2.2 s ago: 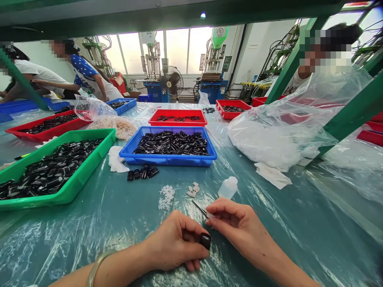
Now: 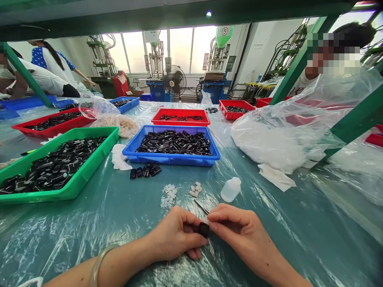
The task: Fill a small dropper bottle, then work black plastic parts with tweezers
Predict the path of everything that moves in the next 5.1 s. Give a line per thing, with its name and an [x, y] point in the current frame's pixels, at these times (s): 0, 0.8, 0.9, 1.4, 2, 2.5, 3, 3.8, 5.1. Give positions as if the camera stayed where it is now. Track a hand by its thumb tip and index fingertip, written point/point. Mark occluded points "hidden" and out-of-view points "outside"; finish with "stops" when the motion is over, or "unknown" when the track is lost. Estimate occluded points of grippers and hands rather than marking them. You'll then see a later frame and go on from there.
small white plastic insert: [207, 221] [208, 221] [208, 220] [207, 220] [205, 220] [205, 222] [205, 222] [203, 224] [201, 226]
left hand: [209, 243]/[207, 245] [205, 238]/[203, 238] [206, 238]/[202, 238] [204, 238]/[204, 233] [204, 239]/[203, 238] [204, 242]/[204, 242] [204, 241]/[207, 242] [206, 240]/[206, 242] [208, 238]/[209, 240]
right hand: [209, 220]/[207, 226] [210, 219]/[207, 224] [210, 219]/[206, 224] [209, 217]/[207, 225] [208, 220]/[206, 228] [208, 221]/[205, 225] [207, 221]/[204, 229] [207, 222]/[205, 233] [209, 228]/[202, 237]

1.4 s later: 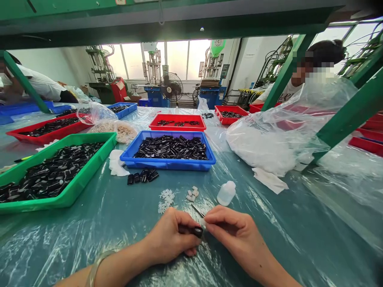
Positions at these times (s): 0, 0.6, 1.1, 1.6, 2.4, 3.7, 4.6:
small white plastic insert: [203, 224] [202, 224] [202, 226] [201, 226] [199, 228] stops
left hand: [201, 243]/[201, 238] [201, 243]/[200, 242] [201, 247]/[201, 247] [201, 246]/[204, 247] [203, 245]/[203, 246] [204, 243]/[206, 244] [204, 224]/[203, 242]
right hand: [205, 221]/[203, 228] [205, 224]/[202, 232] [205, 225]/[201, 229] [203, 225]/[201, 233] [204, 226]/[202, 237] [205, 231]/[198, 241] [207, 229]/[198, 240]

